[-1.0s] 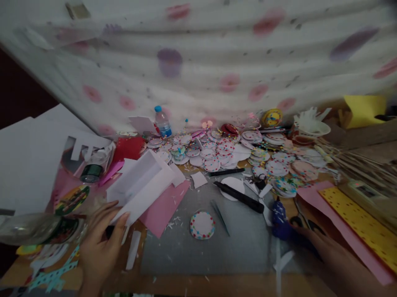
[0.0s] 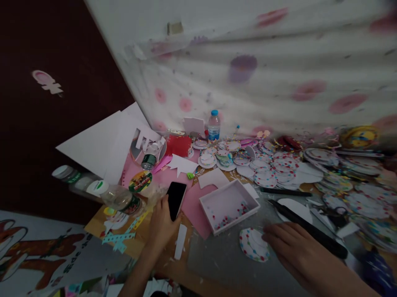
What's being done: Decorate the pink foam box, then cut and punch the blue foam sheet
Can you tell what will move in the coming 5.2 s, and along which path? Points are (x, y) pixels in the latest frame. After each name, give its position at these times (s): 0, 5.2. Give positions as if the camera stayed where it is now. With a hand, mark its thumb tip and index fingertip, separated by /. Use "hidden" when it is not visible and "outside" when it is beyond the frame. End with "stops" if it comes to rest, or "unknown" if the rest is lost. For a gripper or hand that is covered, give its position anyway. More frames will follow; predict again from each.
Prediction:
black smartphone: (175, 200) (179, 210)
left hand: (179, 210)/(169, 195) (188, 131)/(185, 137)
right hand: (279, 244)/(262, 240) (329, 278)/(296, 261)

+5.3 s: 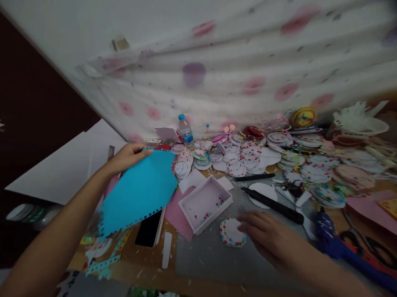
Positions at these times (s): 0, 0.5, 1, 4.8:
pale pink box: (205, 204) (203, 198) (206, 191) (200, 180)
blue foam sheet: (140, 189) (149, 165) (153, 177) hidden
left hand: (152, 151)/(151, 157) (159, 146)/(159, 150) (164, 160)/(163, 160) unknown
right hand: (257, 234)/(237, 232) (222, 206)/(217, 209) (232, 192)/(220, 193) (193, 191)/(191, 195)

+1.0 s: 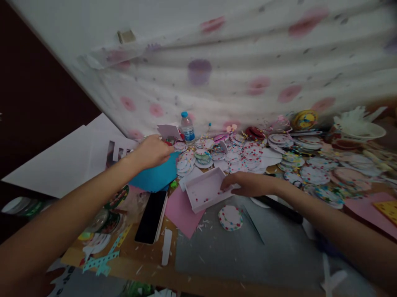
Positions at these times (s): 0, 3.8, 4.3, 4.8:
pale pink box: (208, 189) (201, 178) stops
blue foam sheet: (155, 173) hidden hidden outside
decorated white foam disc: (230, 217) (230, 217) (231, 224) (204, 170)
right hand: (234, 190)/(222, 190) (195, 188)/(193, 192) (240, 221)/(241, 224) (209, 163)/(209, 164)

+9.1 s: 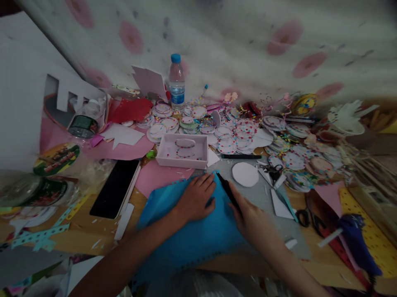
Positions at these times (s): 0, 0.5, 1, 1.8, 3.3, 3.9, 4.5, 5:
black utility knife: (230, 193) (229, 199) (238, 220) hidden (282, 223) (282, 223) (282, 223) (275, 217)
perforated blue foam strip: hidden hidden hidden (235, 206) (233, 209) (337, 157) (238, 227) hidden
left hand: (214, 200)/(218, 184) (215, 200)/(219, 181) (215, 199)/(220, 179) (215, 199)/(222, 181) (211, 202)/(220, 197) (215, 204)/(219, 190) (250, 226)/(242, 211) unknown
right hand: (233, 204)/(230, 183) (240, 218)/(231, 192) (254, 247)/(242, 213) unknown

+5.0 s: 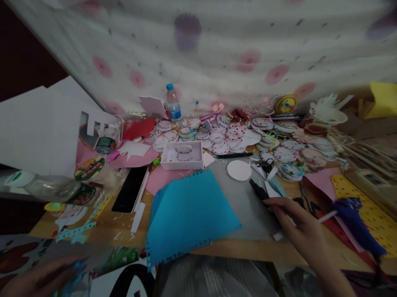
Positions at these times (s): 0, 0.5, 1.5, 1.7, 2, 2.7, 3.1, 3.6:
blue foam sheet: (189, 214) (189, 214) (192, 205) (191, 204) (192, 204) (192, 203) (193, 204) hidden
black utility knife: (267, 203) (266, 200) (250, 214) (248, 214) (245, 211) (261, 234) (270, 197) (270, 201)
right hand: (273, 207)/(265, 203) (264, 202)/(268, 193) (252, 218)/(242, 197) (251, 218)/(241, 197) (249, 216)/(239, 194) (272, 247)/(257, 220) (274, 206)/(270, 189) (236, 204)/(236, 202)

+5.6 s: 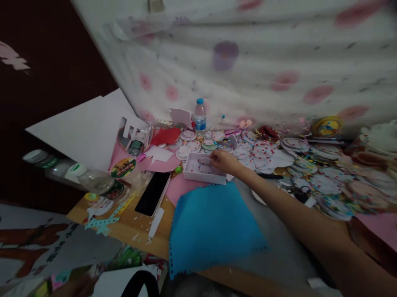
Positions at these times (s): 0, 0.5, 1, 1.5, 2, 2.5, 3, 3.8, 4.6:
pale pink box: (205, 168) (205, 168) (205, 168) (206, 167) (189, 151) (240, 204) (235, 208) hidden hidden
blue foam sheet: (214, 227) (214, 227) (215, 225) (207, 225) hidden hidden hidden (237, 249) (234, 240)
green craft punch: (179, 169) (179, 169) (179, 169) hidden hidden hidden hidden (221, 210) (283, 211)
right hand: (209, 161)/(210, 158) (204, 153)/(205, 151) (231, 190)/(230, 178) (242, 234)/(247, 218) unknown

